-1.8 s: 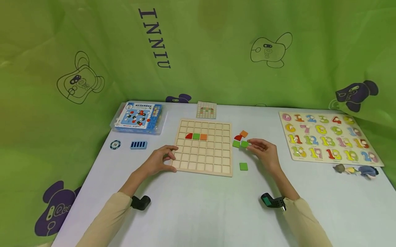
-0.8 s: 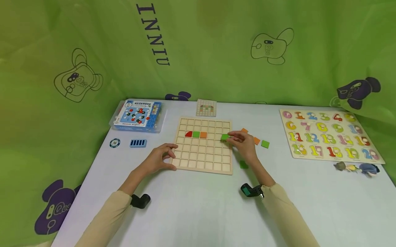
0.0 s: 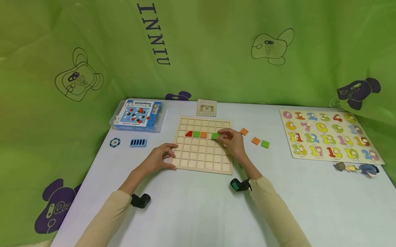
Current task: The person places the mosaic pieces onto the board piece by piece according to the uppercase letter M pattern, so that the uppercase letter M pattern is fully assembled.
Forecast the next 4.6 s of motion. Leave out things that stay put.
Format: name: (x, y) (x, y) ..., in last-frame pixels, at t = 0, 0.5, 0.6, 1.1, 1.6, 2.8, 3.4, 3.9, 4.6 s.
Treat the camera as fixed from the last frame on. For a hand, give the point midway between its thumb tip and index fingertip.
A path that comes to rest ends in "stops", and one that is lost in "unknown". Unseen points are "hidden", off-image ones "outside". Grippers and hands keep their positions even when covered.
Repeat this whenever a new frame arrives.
red quarter-circle mosaic tile: (240, 135) (240, 135) (240, 135) (240, 135) hidden (240, 137) (245, 153) stops
right hand: (217, 136) (216, 135) (215, 135) (214, 135) (227, 137) (240, 136) (249, 154) (246, 155) (244, 154)

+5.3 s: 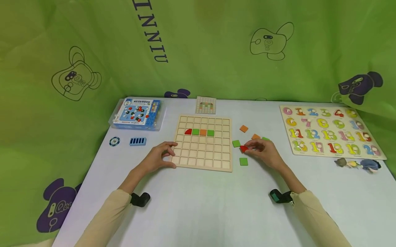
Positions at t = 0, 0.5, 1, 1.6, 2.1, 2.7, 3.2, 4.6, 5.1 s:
red quarter-circle mosaic tile: (244, 148) (247, 145) (248, 142) (244, 137) (237, 134) (224, 133) (219, 134) stops
right hand: (246, 149) (250, 146) (251, 143) (248, 139) (240, 135) (226, 134) (221, 134) (245, 137) (268, 143)

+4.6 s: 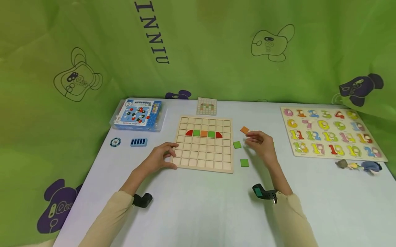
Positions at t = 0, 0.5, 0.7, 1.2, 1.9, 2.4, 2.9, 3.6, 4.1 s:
green square mosaic tile: (266, 142) (266, 142) (266, 142) (266, 142) (269, 142) (260, 141) (238, 138) (208, 139) (192, 140)
right hand: (246, 138) (269, 144) (270, 144) (271, 143) (274, 143) (265, 142) (243, 140) (211, 140) (194, 141)

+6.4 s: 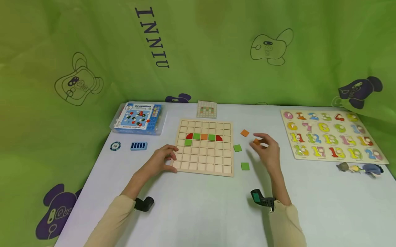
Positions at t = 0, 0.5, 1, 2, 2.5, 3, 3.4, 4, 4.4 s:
orange square mosaic tile: (257, 142) (257, 142) (257, 143) (219, 144) (200, 148) (192, 149) (187, 149) stops
right hand: (251, 140) (261, 142) (262, 143) (222, 145) (203, 148) (193, 149) stops

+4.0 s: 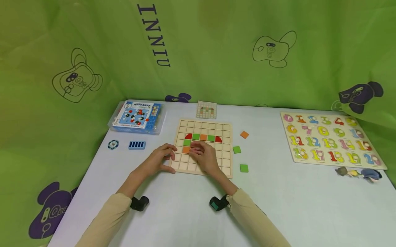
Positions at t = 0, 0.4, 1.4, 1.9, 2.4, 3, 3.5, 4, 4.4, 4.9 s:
green square mosaic tile: (236, 150) (236, 150) (236, 150) (236, 150) (237, 149) (241, 147) (242, 147) (239, 147) (232, 148) (223, 147)
right hand: (189, 149) (190, 150) (218, 147) (243, 147) (240, 150) (245, 148) (246, 148) (243, 148) (236, 148) (226, 147)

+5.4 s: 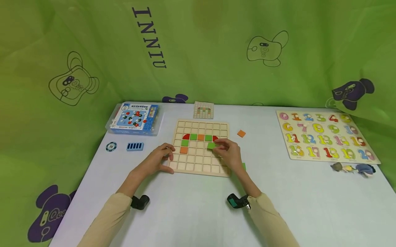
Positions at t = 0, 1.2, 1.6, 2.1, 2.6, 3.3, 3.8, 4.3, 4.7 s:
green square mosaic tile: (212, 145) (200, 144) stops
green square mosaic tile: (244, 167) (244, 167) (244, 167) (244, 167) (242, 166) (243, 157) (238, 151) (227, 147) (219, 145)
right hand: (213, 147) (203, 144) (217, 141) (242, 149) (245, 167) (247, 157) (242, 151) (231, 147) (222, 145)

